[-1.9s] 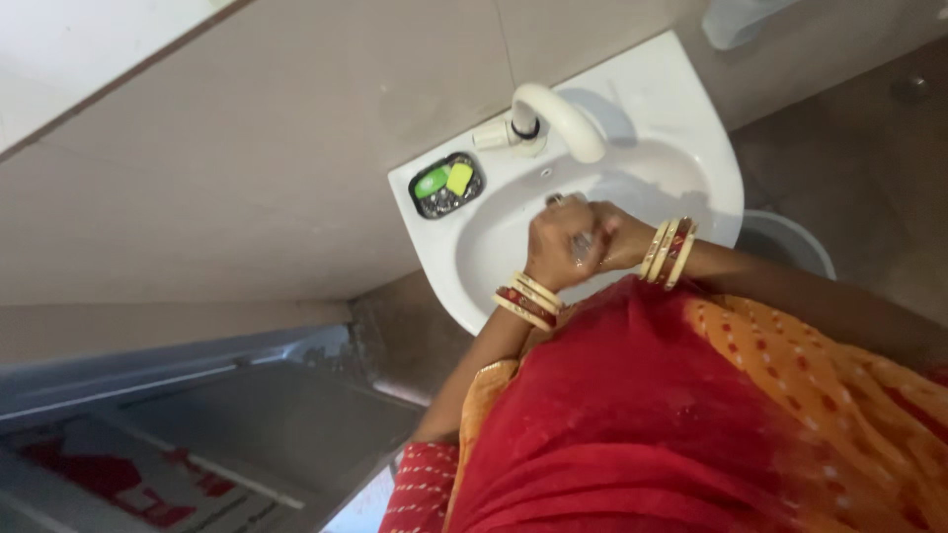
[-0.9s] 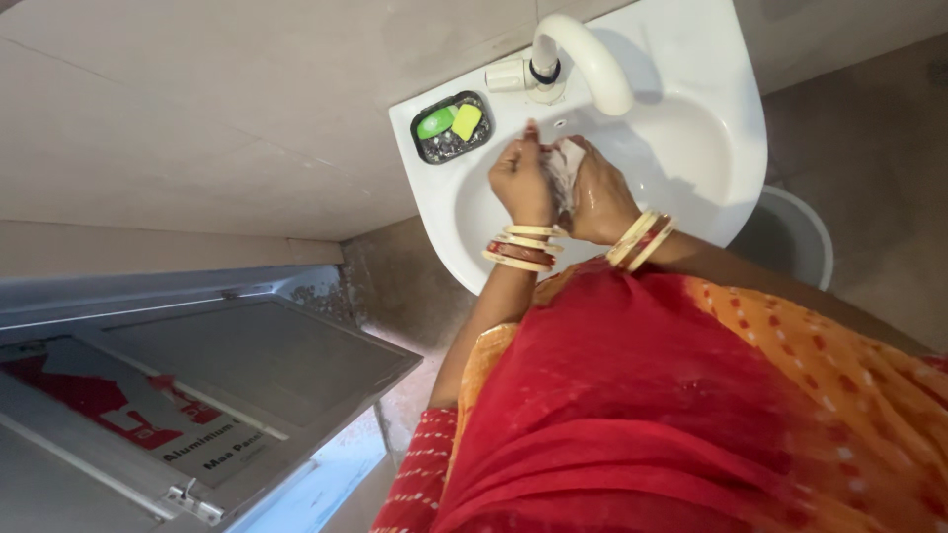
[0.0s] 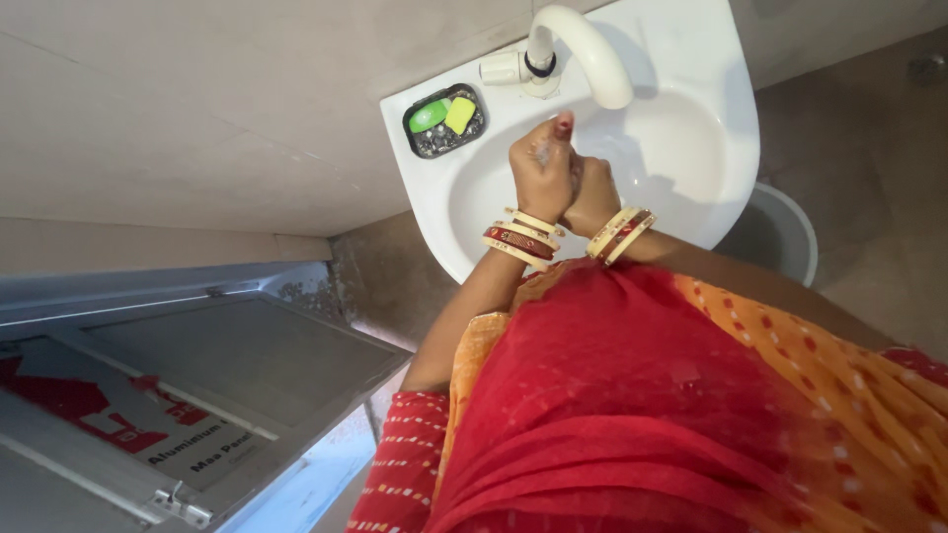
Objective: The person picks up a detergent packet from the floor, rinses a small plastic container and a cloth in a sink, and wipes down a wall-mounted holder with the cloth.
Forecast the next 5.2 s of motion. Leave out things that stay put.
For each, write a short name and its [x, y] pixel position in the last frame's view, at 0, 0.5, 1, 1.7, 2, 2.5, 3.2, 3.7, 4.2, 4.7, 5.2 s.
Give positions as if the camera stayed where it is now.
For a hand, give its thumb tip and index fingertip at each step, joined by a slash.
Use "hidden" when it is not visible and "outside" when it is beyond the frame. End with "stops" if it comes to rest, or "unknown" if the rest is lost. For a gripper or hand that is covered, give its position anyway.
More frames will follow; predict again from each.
white patterned cloth: [545, 154] [568, 201] [664, 160] outside outside outside outside outside outside outside outside
left hand: [572, 120]/[578, 156] [536, 147]/[554, 163] [614, 158]/[608, 144] outside outside [614, 4]/outside [615, 12]/outside [616, 9]/outside [612, 16]/outside [614, 15]/outside [620, 6]/outside
right hand: [556, 209]/[566, 213] [554, 218]/[557, 171] [680, 182]/[678, 118] outside outside outside outside outside outside outside outside

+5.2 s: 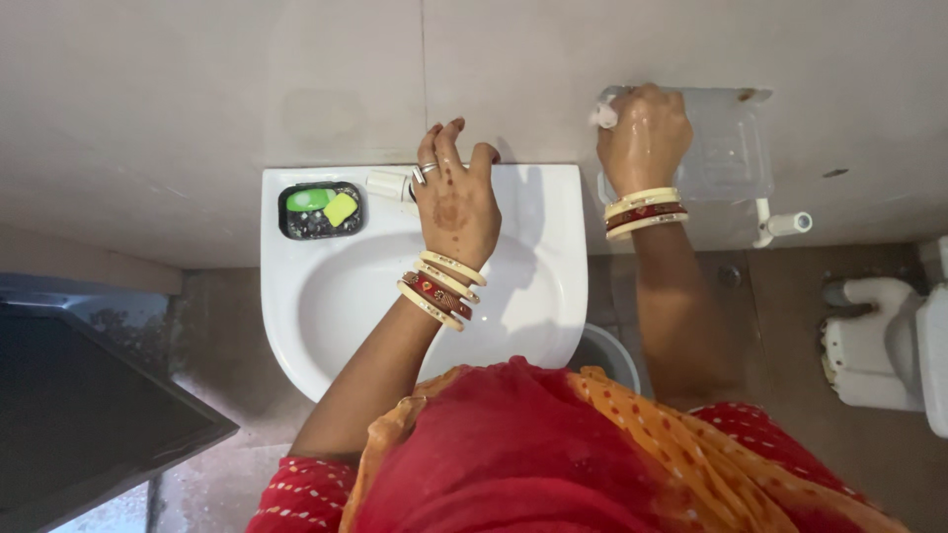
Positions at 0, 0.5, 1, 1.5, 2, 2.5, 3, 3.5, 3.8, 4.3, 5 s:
white patterned cloth: [606, 111] [616, 267] [617, 290] [604, 302] [559, 350] [532, 383] [495, 418] [559, 407] [575, 393] [564, 393] [558, 396]
left hand: [472, 183]/[485, 162] [469, 182]/[483, 163] [592, 300]/[585, 241] [568, 279]/[571, 246] [550, 305]/[526, 269] [517, 334]/[511, 321] [423, 332]/[418, 331] [373, 296]/[364, 290] [383, 278]/[371, 278] [408, 307]/[393, 274] [389, 316]/[365, 272]
right hand: [615, 121]/[621, 111] [598, 239]/[602, 225] [659, 234]/[621, 231] [664, 237]/[623, 230] [593, 269]/[552, 263] [560, 310]/[528, 303] [563, 340]/[534, 326] [674, 339]/[635, 335] [689, 348]/[662, 331] [675, 347]/[643, 338] [661, 341]/[629, 335]

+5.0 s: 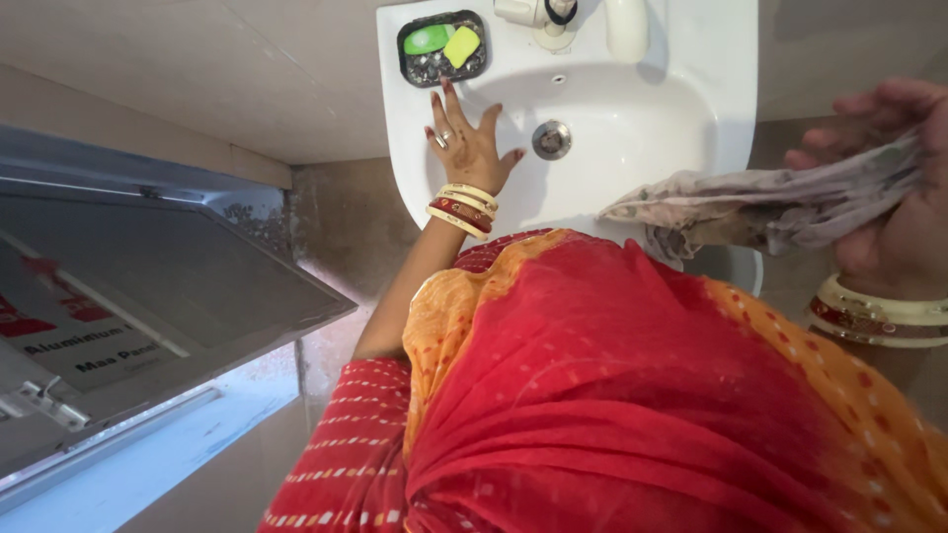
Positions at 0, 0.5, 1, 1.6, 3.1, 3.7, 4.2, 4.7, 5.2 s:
white patterned cloth: [770, 207] [769, 202] [769, 201] [762, 191] [638, 190] stops
white tap knob: [515, 9] [515, 9] [515, 9] [515, 9] outside [519, 6] stops
left hand: [524, 163]/[497, 115] [519, 96]/[516, 124] [540, 200]/[505, 129] [548, 147]/[556, 79] outside [610, 115]/[621, 108] [635, 98]/[625, 114] [580, 80]/[577, 47] [514, 5]/outside
right hand: [936, 128]/[878, 129] [931, 125]/[874, 128] [939, 118]/[873, 123] [900, 93]/[837, 109] [618, 79]/[627, 7] [648, 81]/[638, 66] [641, 98]/[640, 85] [660, 74]/[660, 43] [632, 43]/outside

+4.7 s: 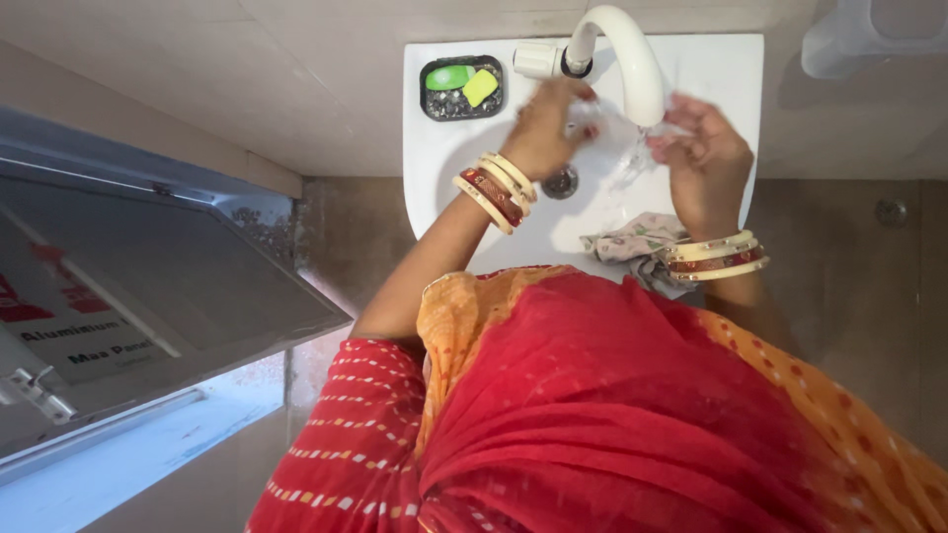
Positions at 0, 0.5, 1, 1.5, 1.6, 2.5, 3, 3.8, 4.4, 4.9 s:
white patterned cloth: [637, 246] [637, 246] [637, 246] [637, 246] [637, 246] [687, 207] [660, 188] [667, 194] [597, 188] [599, 217]
left hand: [587, 130]/[586, 99] [530, 54]/[541, 35] [525, 67]/[534, 32] [527, 61]/[534, 38] [517, 74]/[535, 38] [625, 259]/[640, 177] [592, 176]/[607, 154] [593, 225]/[605, 136] [583, 218]/[598, 195] [567, 243]/[568, 236]
right hand: [661, 134]/[663, 106] [636, 106]/[659, 60] [624, 116]/[649, 70] [630, 120]/[661, 69] [634, 140]/[674, 82] [704, 201]/[719, 178] [713, 209]/[724, 185] [672, 196]/[691, 188] [634, 211]/[633, 176] [597, 222]/[602, 205]

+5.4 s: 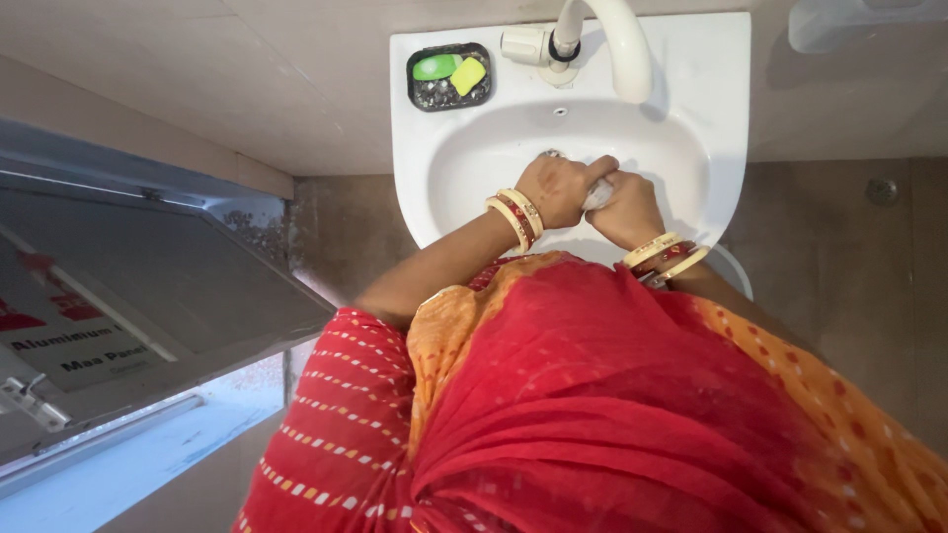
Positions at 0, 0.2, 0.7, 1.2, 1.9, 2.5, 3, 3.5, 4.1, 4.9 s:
white patterned cloth: [597, 194] [593, 202] [605, 203] [609, 205] [626, 204] [624, 209] [627, 210] [634, 202] [601, 163] [583, 209]
left hand: [578, 202]/[612, 164] [579, 213]/[603, 154] [561, 178]/[579, 157] [545, 143]/[559, 121] [517, 111]/[570, 111] [564, 155]/[579, 125] [562, 146]/[580, 119] [541, 143]/[560, 105] [557, 156]/[583, 151] [578, 218]/[594, 217]
right hand: [591, 210]/[594, 194] [583, 215]/[593, 195] [609, 216]/[629, 182] [610, 211]/[637, 177] [642, 206]/[663, 174] [616, 210]/[667, 185] [618, 215]/[674, 188] [625, 199]/[679, 173] [610, 201]/[643, 146] [582, 194]/[591, 196]

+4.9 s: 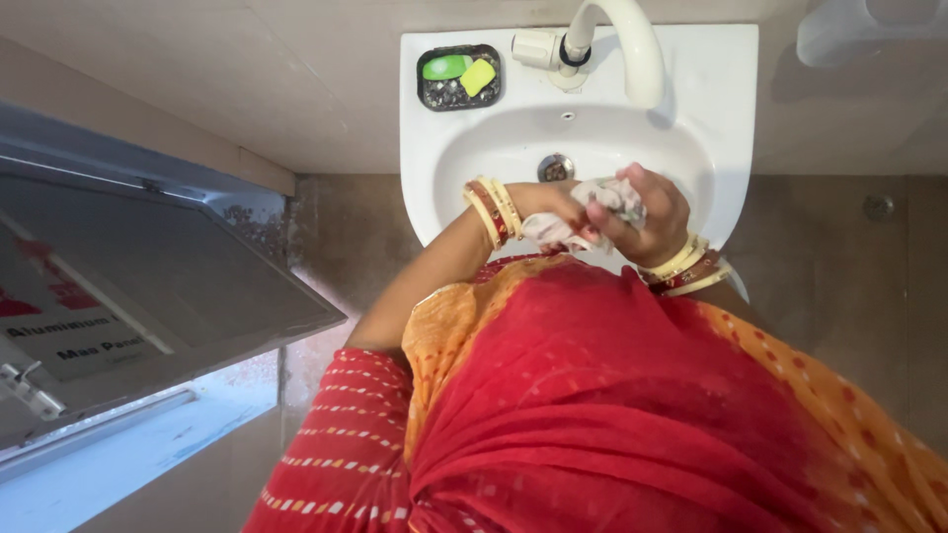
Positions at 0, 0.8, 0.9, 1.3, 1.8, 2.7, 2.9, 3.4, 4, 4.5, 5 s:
white patterned cloth: [592, 210] [616, 181] [625, 179] [620, 179] [596, 221] [639, 181] [648, 179] [644, 197] [708, 184] [747, 175] outside
left hand: [584, 221]/[600, 221] [596, 182]/[628, 133] [605, 180]/[636, 141] [610, 176]/[625, 145] [587, 247]/[585, 249] [620, 192]/[634, 170] [628, 199]/[638, 165] [637, 231]/[637, 175] [660, 179]/[679, 168] [713, 147]/[732, 128] [713, 159]/[719, 123]
right hand: [590, 196]/[601, 198] [592, 170]/[609, 174] [601, 165]/[615, 169] [603, 207]/[606, 186] [593, 194]/[587, 180] [625, 181]/[630, 176] [624, 185]/[639, 175] [648, 238]/[668, 163] [727, 214]/[758, 144] [757, 188]/[771, 139] outside

